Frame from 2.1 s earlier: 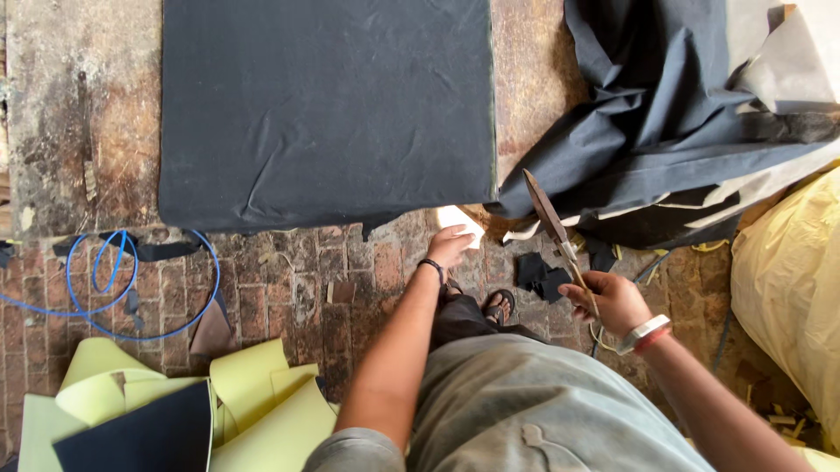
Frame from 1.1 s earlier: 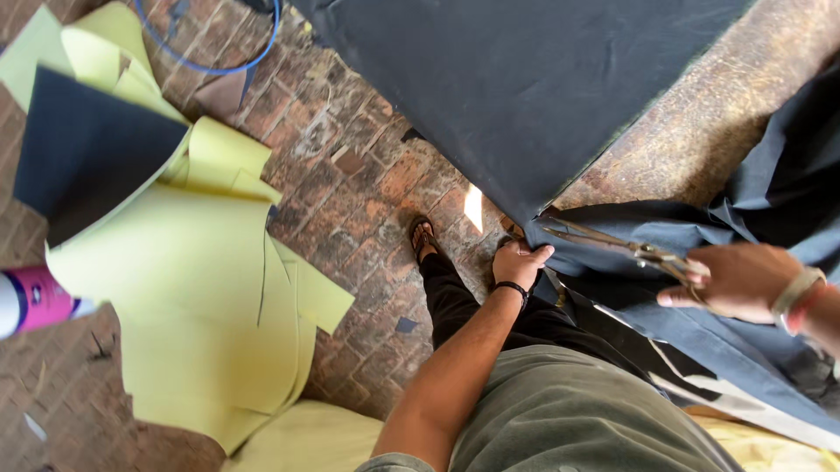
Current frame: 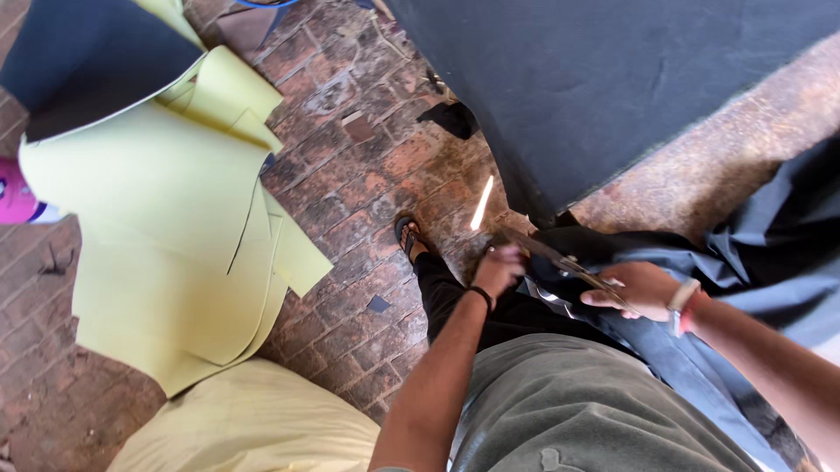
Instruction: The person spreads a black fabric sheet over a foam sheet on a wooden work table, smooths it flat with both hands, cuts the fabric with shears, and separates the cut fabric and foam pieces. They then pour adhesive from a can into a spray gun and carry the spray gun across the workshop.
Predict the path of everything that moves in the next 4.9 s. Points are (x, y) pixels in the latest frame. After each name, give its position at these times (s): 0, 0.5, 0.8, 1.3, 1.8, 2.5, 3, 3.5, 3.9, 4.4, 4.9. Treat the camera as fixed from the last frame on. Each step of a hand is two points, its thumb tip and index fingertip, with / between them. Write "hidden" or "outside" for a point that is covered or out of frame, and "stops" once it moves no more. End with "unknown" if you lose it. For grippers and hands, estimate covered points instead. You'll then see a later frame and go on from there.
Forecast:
large metal shears: (567, 265) (618, 285) (582, 246) (534, 170) (472, 88) outside outside outside outside outside outside
black fabric strip: hidden hidden hidden (467, 160) (437, 142) (388, 117) (327, 138) outside outside outside hidden
left hand: (532, 266)/(523, 254) (533, 210)/(517, 195) (529, 209)/(518, 210) (505, 216)/(495, 214) (457, 220)/(446, 219) (366, 273)/(370, 266) (303, 294)/(303, 291) (287, 267)/(284, 266) (265, 85)/(265, 82) outside outside
right hand: (584, 300)/(603, 304) (627, 326)/(634, 333) (587, 278)/(595, 288) (534, 198)/(550, 213) (478, 116)/(487, 140) (409, 10)/(426, 36) outside outside outside outside (457, 14)/(466, 28)

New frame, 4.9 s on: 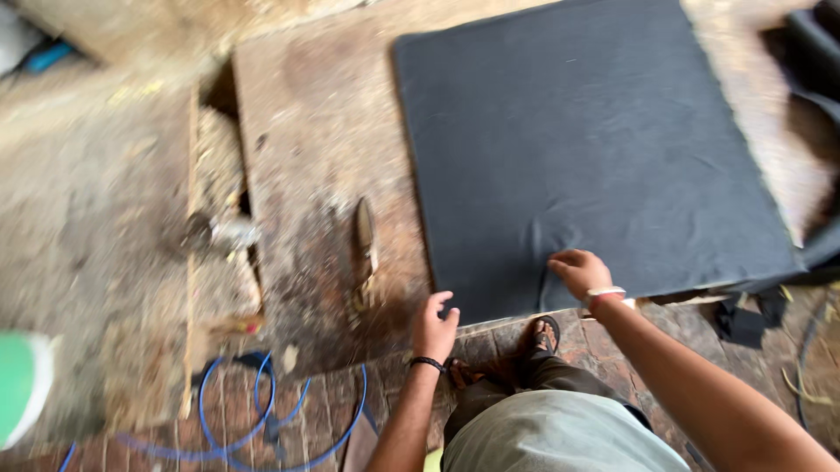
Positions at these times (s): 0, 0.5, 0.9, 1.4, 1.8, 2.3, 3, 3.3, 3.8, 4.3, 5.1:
large metal shears: (366, 262) (366, 262) (366, 262) (366, 262) (366, 262) (366, 262) (366, 262) (366, 262) (372, 257) (395, 294) (754, 293)
black fabric-covered foam sheet: (584, 157) (581, 163) (592, 150) (781, 110) (669, 108) (629, 124) (532, 182) (534, 189) (530, 218) (544, 231) (690, 228)
left hand: (454, 311)/(446, 296) (440, 261)/(432, 268) (473, 270)/(466, 266) (426, 188)/(464, 186) (470, 243)/(487, 246) (548, 271)/(549, 279) (424, 287)/(408, 290) (423, 297)/(400, 301) (386, 285)/(361, 265) (407, 294)/(400, 302) (733, 314)/(716, 320)
right hand: (551, 262)/(552, 258) (676, 266)/(678, 277) (720, 210)/(725, 210) (554, 301)/(534, 283) (684, 275)/(699, 274) (628, 292)/(617, 297) (601, 281)/(603, 301) (587, 306)/(586, 318) (584, 337)/(582, 344) (570, 356)/(565, 365) (752, 361)/(707, 348)

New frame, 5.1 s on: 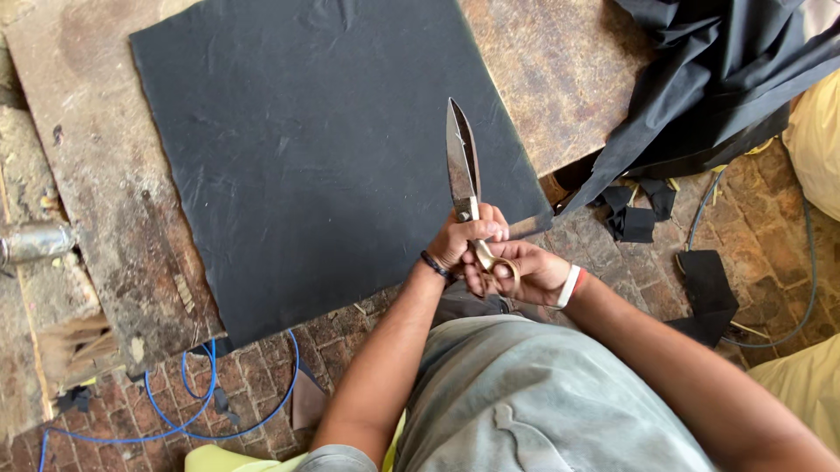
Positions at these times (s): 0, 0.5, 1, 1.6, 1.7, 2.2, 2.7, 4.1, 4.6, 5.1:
large metal shears: (467, 207) (537, 161) (598, 162) (522, 186) (496, 197) (370, 250) (369, 250) (195, 311) (162, 282) (122, 234)
narrow black fabric strip: hidden hidden hidden (483, 218) (474, 222) (408, 261) (361, 269) (264, 390) (227, 392) (161, 375)
left hand: (494, 226)/(484, 234) (464, 204)/(468, 210) (514, 214)/(519, 216) (511, 215)/(516, 227) (512, 219)/(512, 228) (539, 268)/(524, 277) (343, 270)/(349, 274) (268, 389)/(268, 399) (220, 385)/(217, 395) (170, 367)/(157, 366)
right hand: (502, 268)/(472, 263) (561, 190)/(568, 199) (634, 168)/(645, 166) (544, 189)/(558, 187) (518, 197)/(533, 194) (392, 251)/(414, 239) (407, 247)/(423, 241) (242, 307)/(264, 304) (206, 285)/(227, 290) (168, 255)/(174, 239)

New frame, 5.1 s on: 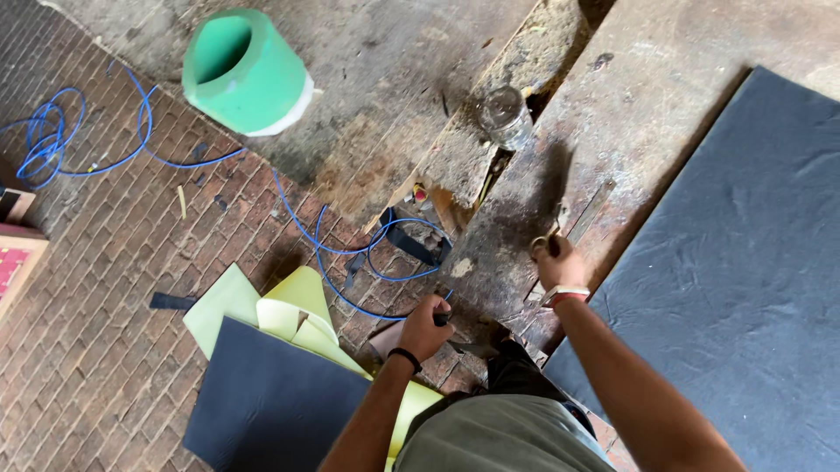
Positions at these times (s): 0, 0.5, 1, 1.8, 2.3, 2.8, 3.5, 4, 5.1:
large metal shears: (558, 216) (548, 239) (548, 239) (548, 239) (548, 239) (548, 239) (548, 239) (548, 239) hidden
black fabric-covered foam sheet: (728, 275) (728, 275) (728, 275) (728, 275) (728, 275) (728, 275) (782, 378) (795, 412) outside
narrow black fabric strip: (441, 319) (494, 292) (518, 332) (537, 391) (529, 359) (532, 340) outside outside outside
left hand: (453, 324)/(444, 308) (505, 295)/(514, 286) (490, 345)/(499, 343) (519, 427)/(524, 423) (519, 405)/(518, 394) (529, 403)/(519, 386) (551, 377)/(548, 338) (609, 464)/(578, 451) outside
right hand: (539, 245)/(553, 236) (507, 297)/(500, 285) (512, 348)/(517, 340) (537, 435)/(527, 426) (522, 413)/(527, 402) (526, 398)/(529, 394) outside outside outside

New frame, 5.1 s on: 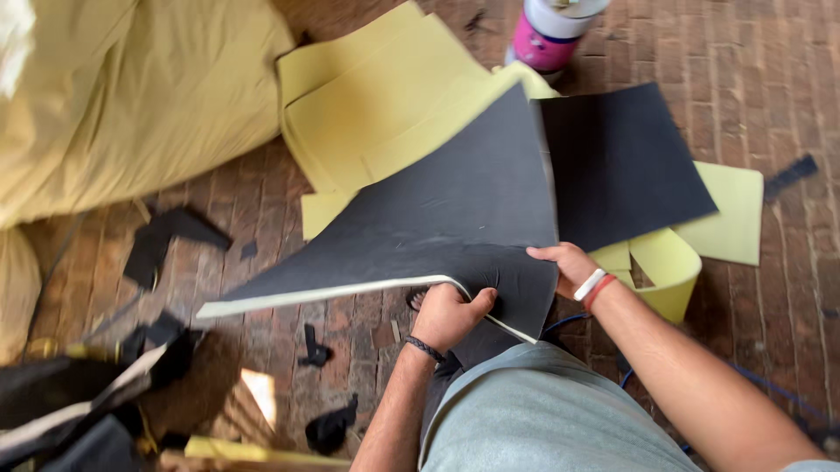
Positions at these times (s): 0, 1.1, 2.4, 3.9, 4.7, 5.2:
black fabric-covered foam sheet: (446, 216) (818, 89) (614, 80) (607, 192) stops
pale yellow foam sheet with dark backing: (466, 108) (466, 108) (466, 108) (470, 169) (467, 148) (433, 120)
left hand: (491, 293)/(473, 305) (526, 271)/(526, 270) unknown
right hand: (531, 248)/(523, 253) (710, 116)/(714, 113) (522, 210)/(518, 213) (478, 231)/(477, 233) (484, 192)/(496, 179) (409, 156)/(415, 153)

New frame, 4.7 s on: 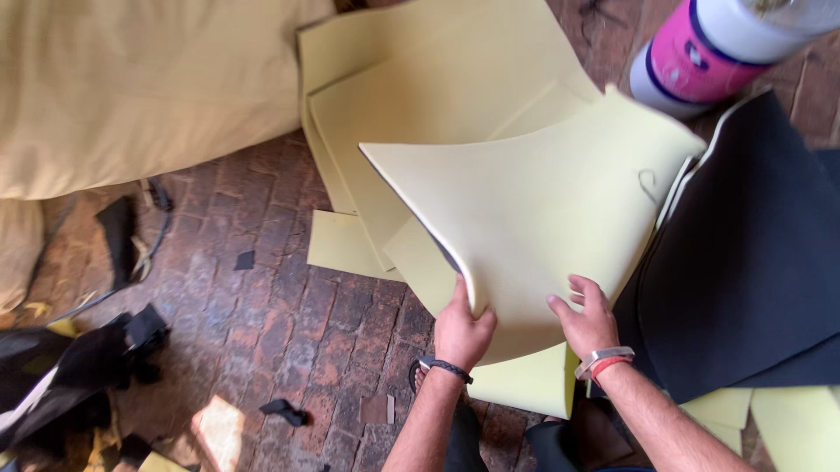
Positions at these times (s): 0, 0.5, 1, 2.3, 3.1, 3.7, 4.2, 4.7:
pale yellow foam sheet with dark backing: (538, 216) (466, 270) outside outside outside outside stops
large crumpled black fabric: (59, 380) (59, 380) (59, 380) (59, 380) (59, 380) outside outside outside
thin curved black fabric scrap: (647, 184) (647, 184) (647, 184) (647, 184) (647, 184) (647, 184) (647, 184) outside
left hand: (487, 309)/(465, 267) outside/(430, 407) outside outside outside outside outside outside
right hand: (548, 298)/(574, 275) (411, 294)/(430, 273) outside outside outside outside outside outside

